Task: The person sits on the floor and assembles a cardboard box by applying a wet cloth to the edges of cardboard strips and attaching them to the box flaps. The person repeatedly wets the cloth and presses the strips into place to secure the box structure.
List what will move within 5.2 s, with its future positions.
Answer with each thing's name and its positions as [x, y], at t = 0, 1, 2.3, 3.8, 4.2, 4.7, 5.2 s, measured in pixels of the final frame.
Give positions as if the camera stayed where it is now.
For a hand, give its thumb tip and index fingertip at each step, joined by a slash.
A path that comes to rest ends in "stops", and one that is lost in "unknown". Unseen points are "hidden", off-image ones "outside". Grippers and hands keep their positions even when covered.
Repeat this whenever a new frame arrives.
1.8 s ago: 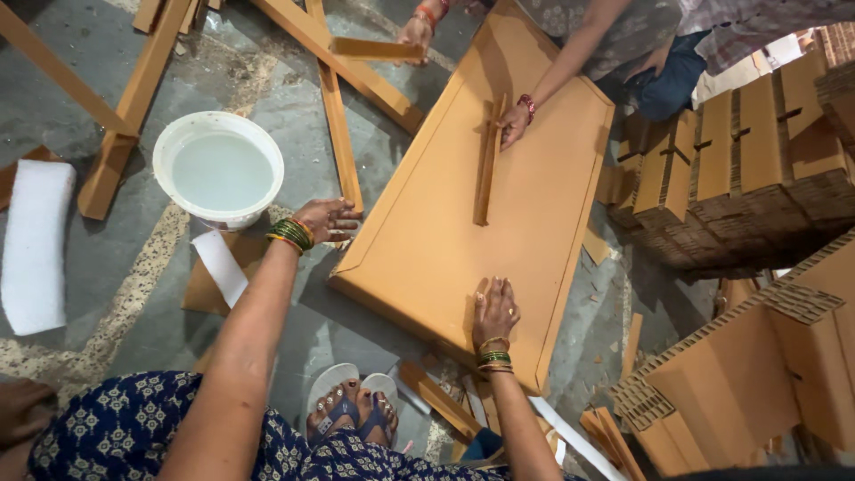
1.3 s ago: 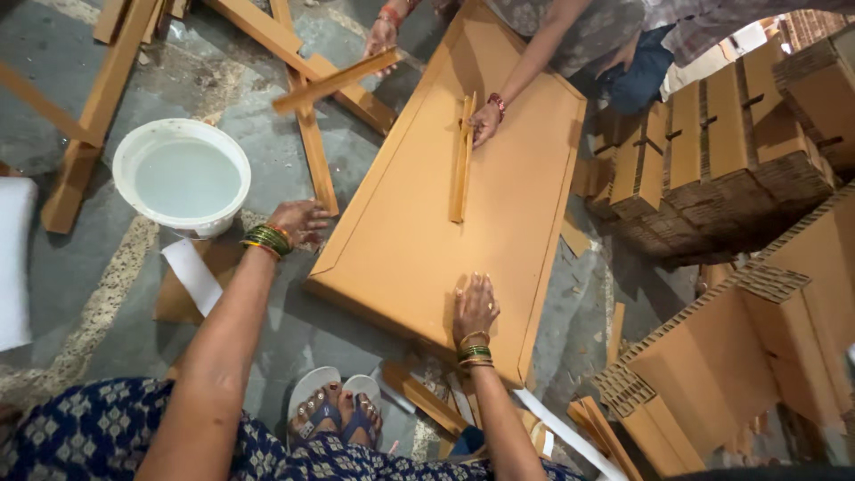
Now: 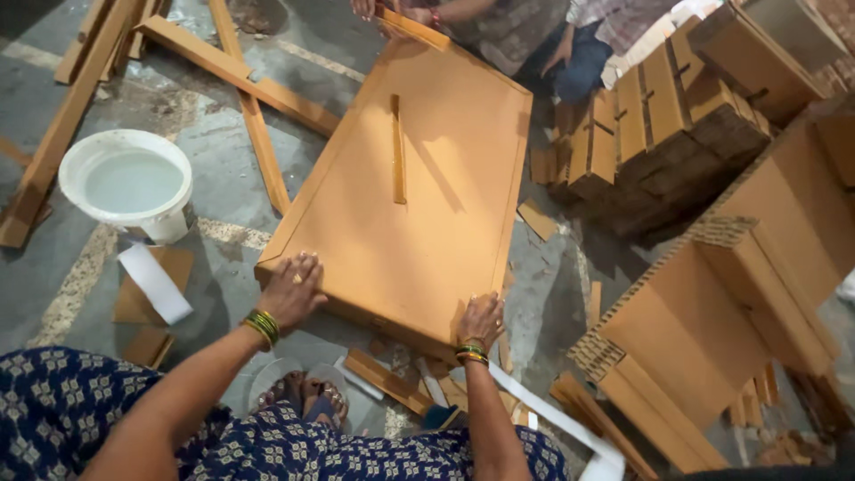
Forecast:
left hand: [316, 293]/[312, 263] [330, 300]/[327, 259] stops
right hand: [472, 297]/[498, 291] [471, 291]/[496, 284] [473, 287]/[496, 280] [516, 297]/[520, 299] [518, 282]/[524, 283] [527, 287]/[516, 284] [528, 238]/[485, 213]

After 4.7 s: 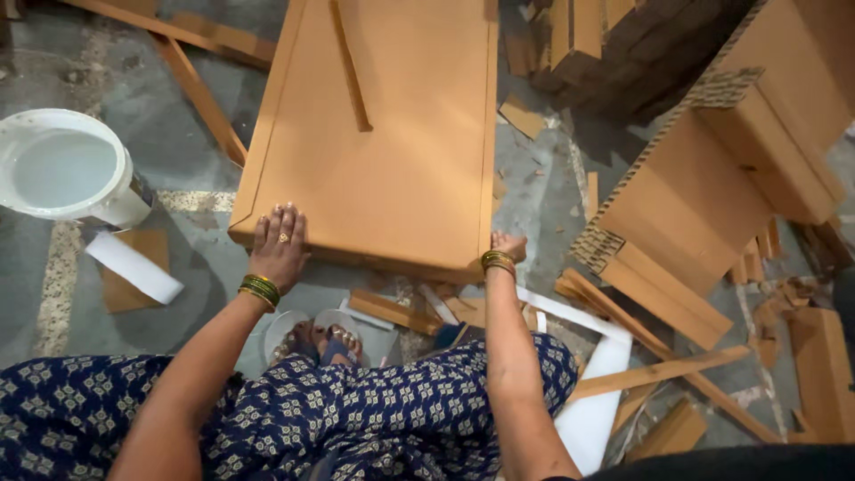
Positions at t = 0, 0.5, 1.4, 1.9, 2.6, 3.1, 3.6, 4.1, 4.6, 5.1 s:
folded cardboard edge strip: outside outside outside hidden hidden hidden [277, 136] [287, 130] [286, 128] [274, 118]
left hand: [308, 255]/[300, 212] [306, 260]/[302, 218] [308, 260]/[303, 224] [242, 168]/[235, 169] [224, 141]/[257, 168] [247, 145]/[273, 168] [268, 175]/[273, 177] [294, 151]/[305, 164] [301, 172]/[301, 170] [288, 183]/[275, 177]
right hand: [531, 216]/[520, 214] [518, 163]/[465, 143] [479, 181]/[470, 187] [499, 197]/[491, 198] [483, 242]/[471, 236] [473, 243]/[461, 237] [472, 241]/[459, 238] [365, 250]/[370, 233] [297, 261]/[313, 206] [278, 164]/[263, 146]

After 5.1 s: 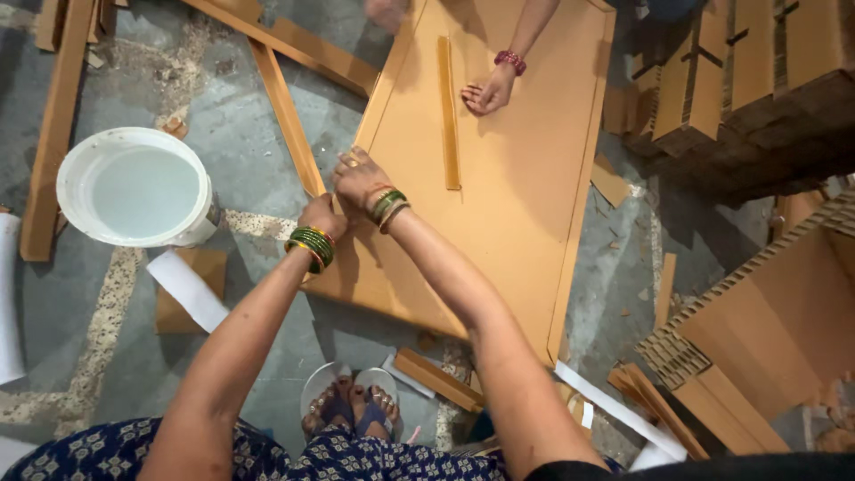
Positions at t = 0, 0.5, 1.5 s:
folded cardboard edge strip: [357, 154] [364, 175] [362, 152]
left hand: [354, 216]/[340, 204] [324, 181]/[354, 196] [384, 132]/[378, 121]
right hand: [347, 194]/[334, 172] [362, 181]/[346, 150] [417, 263]/[428, 214]

